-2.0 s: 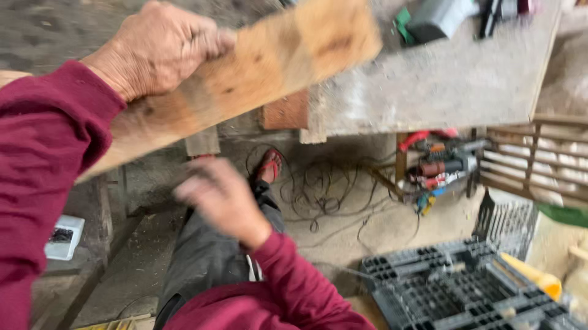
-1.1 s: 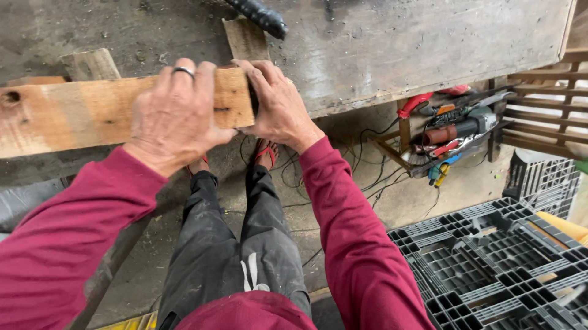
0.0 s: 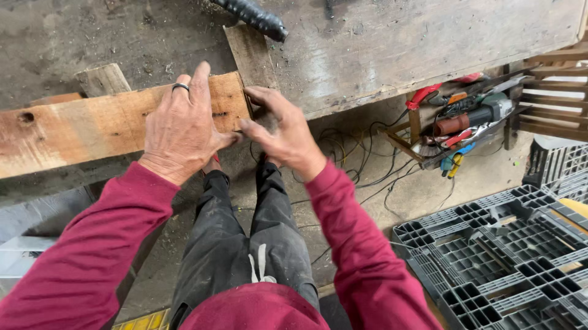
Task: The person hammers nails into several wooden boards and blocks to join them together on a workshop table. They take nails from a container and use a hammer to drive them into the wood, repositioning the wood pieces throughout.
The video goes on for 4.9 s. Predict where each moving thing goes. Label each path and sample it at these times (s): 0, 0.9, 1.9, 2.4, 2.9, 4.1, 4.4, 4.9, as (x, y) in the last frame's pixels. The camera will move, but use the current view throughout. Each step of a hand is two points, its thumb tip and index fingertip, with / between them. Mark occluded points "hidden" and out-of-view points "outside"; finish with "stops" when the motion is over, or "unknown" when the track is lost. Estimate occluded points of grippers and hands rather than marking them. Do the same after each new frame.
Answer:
long light wooden plank: (101, 126) (138, 128) (123, 140) (118, 143) (118, 140) (44, 141) stops
claw hammer with black handle: (253, 16) (253, 16) (253, 16) (253, 16) (253, 16) (262, 168) (247, 179) (238, 184)
bunch of dark nails: hidden hidden hidden hidden hidden (154, 84) (164, 96) (172, 98)
left hand: (241, 139)/(199, 62) (157, 158)/(119, 99) (239, 140)/(218, 78) (242, 142)/(218, 81) (243, 138)/(221, 83) (160, 74)/(159, 76) (175, 94)/(173, 96) (192, 99)/(190, 89)
right hand: (240, 125)/(246, 85) (249, 122)/(255, 104) (250, 132)/(246, 74) (248, 134)/(242, 77) (248, 136)/(241, 76) (246, 208)/(250, 210) (229, 212)/(235, 217) (225, 219)/(232, 228)

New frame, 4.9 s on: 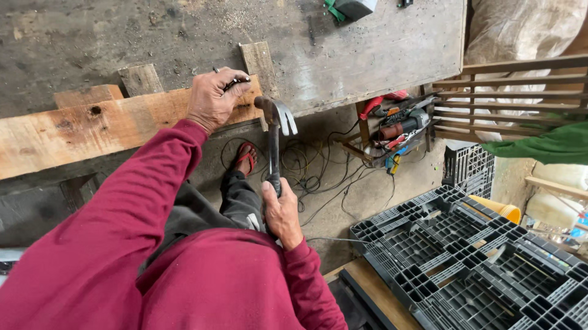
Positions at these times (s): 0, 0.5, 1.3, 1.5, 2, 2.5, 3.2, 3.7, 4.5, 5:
claw hammer with black handle: (274, 156) (290, 157) (282, 134) (375, 106) (461, 205) (285, 144) (278, 151) (291, 160) (418, 208) (449, 254)
bunch of dark nails: (232, 83) (239, 85) (196, 61) (195, 52) (192, 54) (201, 55) (223, 96) (231, 104) (183, 62) (177, 58)
left hand: (249, 85)/(246, 77) (252, 89)/(251, 84) (200, 53)/(202, 45) (201, 50)/(199, 34) (200, 48)/(191, 38) (211, 45)/(205, 52) (243, 98)/(241, 95) (245, 108)/(245, 100) (191, 55)/(190, 54) (188, 51)/(180, 48)
right hand: (266, 184)/(269, 193) (273, 183)/(277, 186) (294, 159)/(303, 163) (328, 158)/(326, 161) (356, 174)/(341, 160) (270, 164)/(274, 168) (274, 181)/(277, 188) (280, 191)/(284, 195) (328, 217)/(316, 201) (378, 237)/(348, 198)

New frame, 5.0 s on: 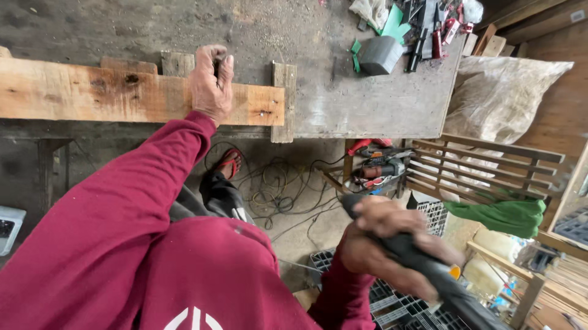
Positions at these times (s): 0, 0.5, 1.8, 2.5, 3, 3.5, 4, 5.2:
long light wooden plank: (127, 95) (127, 95) (35, 113) (24, 114) (45, 118) (41, 119) (37, 118) (38, 115)
claw hammer with black handle: (436, 275) (360, 205) (279, 116) (279, 116) (279, 116) (279, 116) (279, 116) (201, 223)
bunch of dark nails: (218, 64) (217, 63) hidden hidden hidden hidden hidden outside
left hand: (229, 61)/(223, 56) (223, 58)/(222, 55) (24, 154)/outside (47, 152)/(8, 77) (57, 157)/(17, 84) (59, 155)/(20, 84) (54, 154)/(14, 83) outside
right hand: (376, 254)/(354, 217) (300, 208)/(301, 201) (119, 178)/(136, 146) (90, 145)/(105, 94) (107, 147)/(110, 99) (104, 146)/(133, 86) (102, 150)/(122, 87) (168, 247)/(176, 234)

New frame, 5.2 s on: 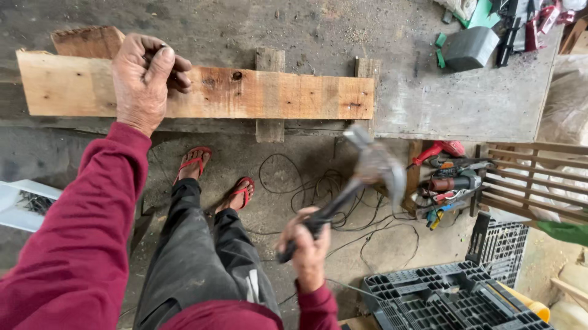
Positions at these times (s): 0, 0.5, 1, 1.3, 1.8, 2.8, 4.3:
claw hammer with black handle: (340, 200) (263, 162) (244, 167) (254, 168) (258, 167) (273, 158) (434, 176)
bunch of dark nails: (158, 53) (142, 45) (145, 75) (180, 88) (231, 71) (203, 48) (185, 44)
left hand: (166, 46)/(161, 52) (151, 40)/(150, 42) (154, 75)/(149, 70) (195, 73)/(192, 73) (245, 72)/(242, 70) (209, 46)/(213, 43) (190, 37)/(194, 36)
right hand: (300, 223)/(305, 212) (246, 198)/(252, 201) (228, 196)/(236, 203) (236, 196)/(242, 203) (241, 197)/(245, 203) (252, 188)/(261, 191) (302, 198)/(297, 188)

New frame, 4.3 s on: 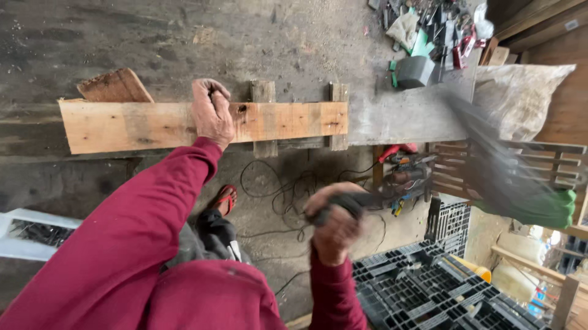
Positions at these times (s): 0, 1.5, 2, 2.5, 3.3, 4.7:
claw hammer with black handle: (413, 183) (292, 155) (289, 162) (291, 164) (285, 177) (283, 174)
bunch of dark nails: (212, 93) (241, 121) (228, 112) (234, 116) (243, 121) (177, 90)
left hand: (216, 87)/(220, 87) (234, 109)/(239, 107) (245, 110)/(237, 117) (223, 127)/(219, 121) (256, 126)/(256, 118) (181, 86)/(182, 85)
right hand: (328, 205)/(320, 198) (291, 191)/(293, 196) (284, 193)/(287, 198) (284, 191)/(286, 198) (274, 206)/(279, 208) (282, 198)/(286, 201)

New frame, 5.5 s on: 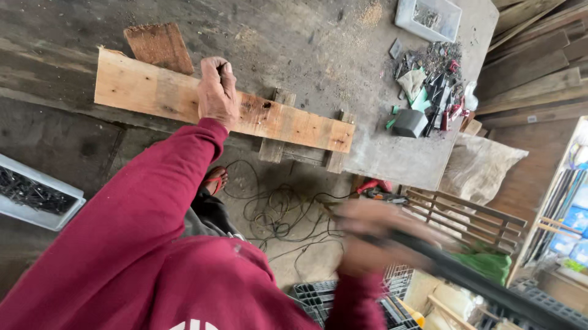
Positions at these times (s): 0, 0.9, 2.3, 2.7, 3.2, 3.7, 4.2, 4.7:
long light wooden plank: (230, 108) (230, 108) (246, 113) (253, 105) (255, 102) (236, 118) (257, 125) (256, 126)
claw hammer with black handle: (459, 273) (337, 201) (323, 86) stops
reddish-brown wooden block: (159, 48) (159, 48) (159, 48) (161, 100) (135, 115) (144, 136) hidden hidden
left hand: (227, 66)/(224, 67) (232, 63)/(229, 62) (108, 79)/(105, 77) (93, 56)/(89, 56) (99, 62)/(96, 60) (97, 97)/(88, 94) (111, 111)/(108, 102) (113, 111)/(91, 84)
right hand: (337, 210)/(321, 208) (291, 209)/(292, 204) (213, 177)/(217, 145) (161, 117)/(178, 84) (140, 150)/(160, 94) (164, 138)/(165, 117) (160, 135)/(150, 116) (151, 133)/(142, 122)

